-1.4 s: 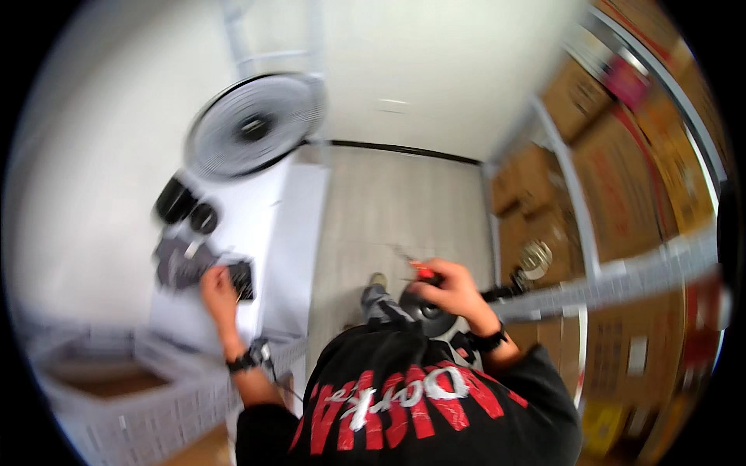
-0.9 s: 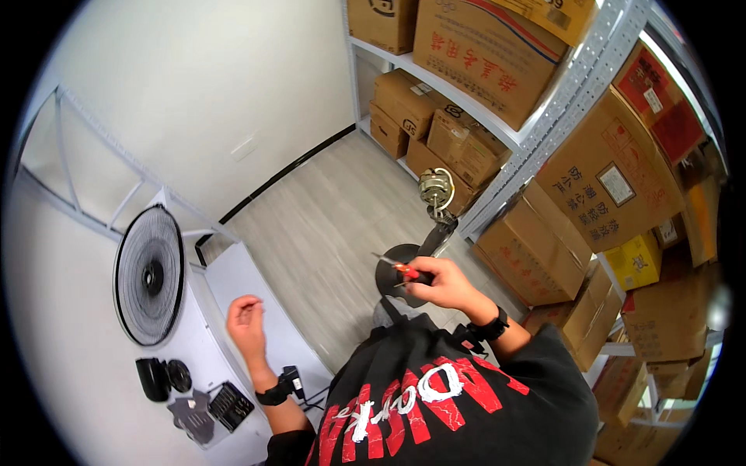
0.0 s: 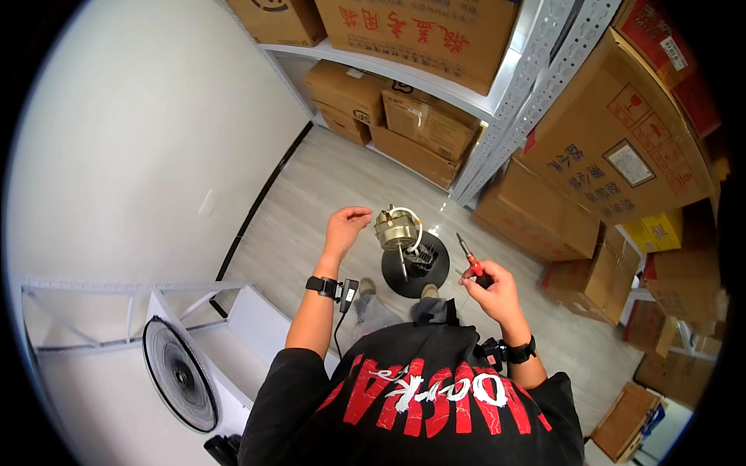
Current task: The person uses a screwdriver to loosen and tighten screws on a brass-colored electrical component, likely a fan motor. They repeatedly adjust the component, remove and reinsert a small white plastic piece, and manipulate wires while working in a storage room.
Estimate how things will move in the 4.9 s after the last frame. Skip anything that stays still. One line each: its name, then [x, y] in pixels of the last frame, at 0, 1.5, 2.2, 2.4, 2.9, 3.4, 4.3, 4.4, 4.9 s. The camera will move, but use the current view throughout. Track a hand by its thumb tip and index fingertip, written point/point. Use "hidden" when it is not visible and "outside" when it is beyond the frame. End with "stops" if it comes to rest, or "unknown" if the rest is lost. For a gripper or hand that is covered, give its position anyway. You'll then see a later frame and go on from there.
red and black screwdriver: [473, 262] [427, 215] [425, 206] [425, 210] [419, 219] [428, 228] [424, 230] stops
brass-colored fan motor on stand: [396, 228] [402, 228] [402, 229] [402, 231] [402, 233] [409, 242] stops
left hand: [370, 216]/[370, 211] [406, 211]/[409, 209] [409, 212]/[411, 212] [410, 211]/[413, 212] [404, 215]/[409, 217] [411, 224]/[415, 225] [413, 216]/[418, 216] [411, 216]/[415, 215] [406, 223]/[411, 218]
right hand: [467, 282]/[468, 278] [423, 234]/[427, 230] [422, 227]/[427, 223] [424, 228]/[430, 223] [418, 235]/[427, 230] [420, 245]/[431, 237] [416, 250]/[427, 234] stops

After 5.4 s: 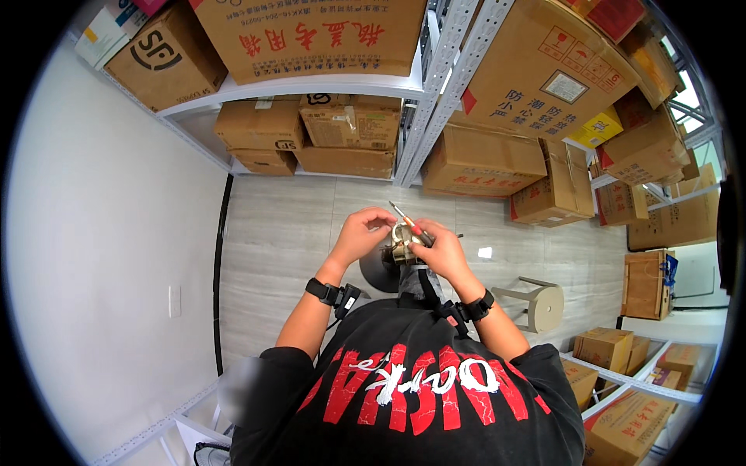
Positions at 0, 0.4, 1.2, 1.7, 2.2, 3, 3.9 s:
left hand: [388, 228]/[393, 222] [388, 231]/[389, 222] [361, 277]/[359, 268] [379, 267]/[377, 258] [377, 235]/[379, 231] [392, 229]/[394, 227] [391, 229]/[390, 224]

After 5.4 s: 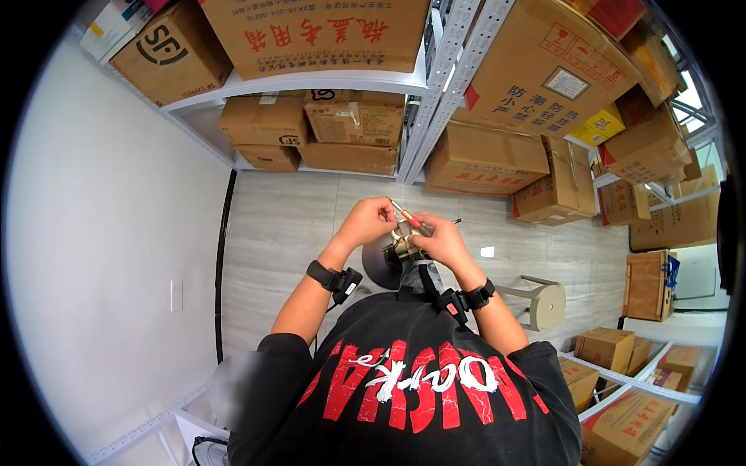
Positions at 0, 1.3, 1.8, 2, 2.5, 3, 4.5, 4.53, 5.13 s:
red and black screwdriver: [411, 219] [454, 217] [450, 225] [449, 227] [452, 229] [448, 230] [451, 233] [451, 232] [447, 227]
left hand: [395, 223]/[389, 222] [396, 218]/[395, 216] stops
right hand: [413, 239]/[414, 223] [461, 227]/[457, 216] [465, 233]/[457, 222] [462, 237]/[453, 224] [463, 240]/[458, 228] [458, 240]/[453, 227] [460, 243]/[457, 231] [460, 242]/[456, 232] [457, 236]/[455, 228]

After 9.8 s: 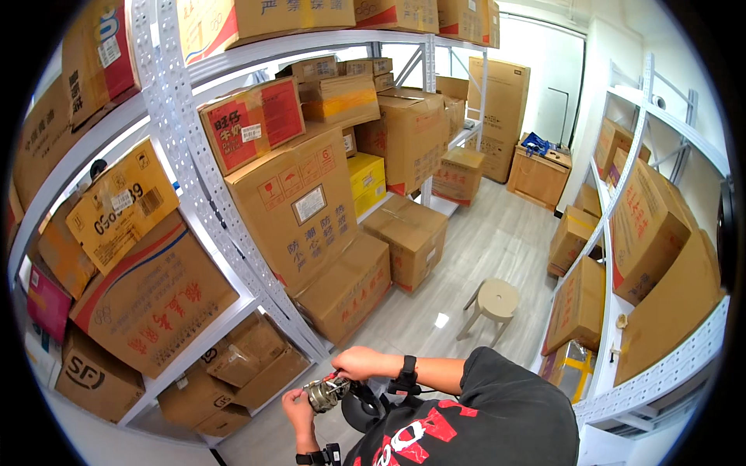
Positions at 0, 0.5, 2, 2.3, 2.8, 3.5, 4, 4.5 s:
right hand: [342, 378]/[342, 368] [343, 379]/[340, 371] [347, 370]/[345, 359] [358, 372]/[355, 363] [355, 378]/[350, 366] stops

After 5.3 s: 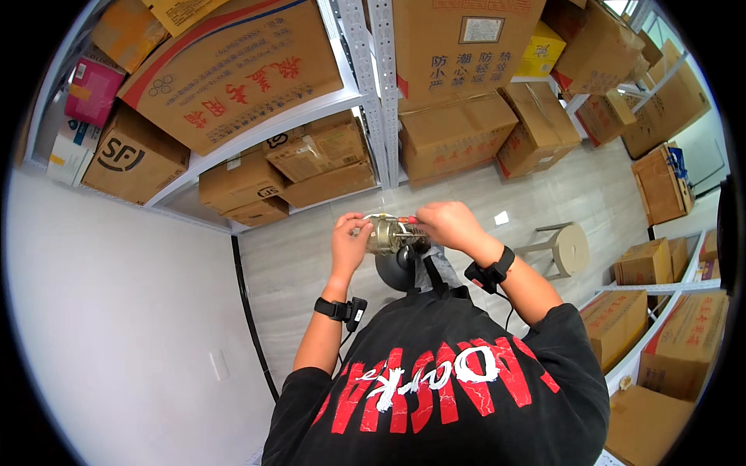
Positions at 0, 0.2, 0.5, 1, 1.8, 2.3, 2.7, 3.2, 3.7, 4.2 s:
red and black screwdriver: [407, 219] [409, 221] [408, 221] [400, 225] [423, 211] [431, 227] [448, 187] [342, 257] [348, 370] [320, 388]
brass-colored fan motor on stand: [382, 234] [379, 238] [368, 250] [346, 291] [355, 296] [350, 294] [301, 215] [301, 215] [301, 215] hidden
left hand: [370, 226]/[368, 223] [370, 227]/[368, 225] [366, 228]/[363, 225] [356, 248]/[355, 244] [363, 249]/[362, 240] [366, 247]/[366, 238] [354, 301]/[351, 297] [363, 393]/[371, 387] [417, 435]/[415, 440] [414, 430]/[414, 430]
right hand: [421, 228]/[427, 222] [418, 229]/[423, 222] [420, 230]/[421, 220] [420, 237]/[418, 232] [440, 217]/[437, 213] [448, 230]/[444, 227] [463, 188]/[454, 184] [354, 254]/[351, 248] [352, 361]/[346, 355] [325, 380]/[319, 375]

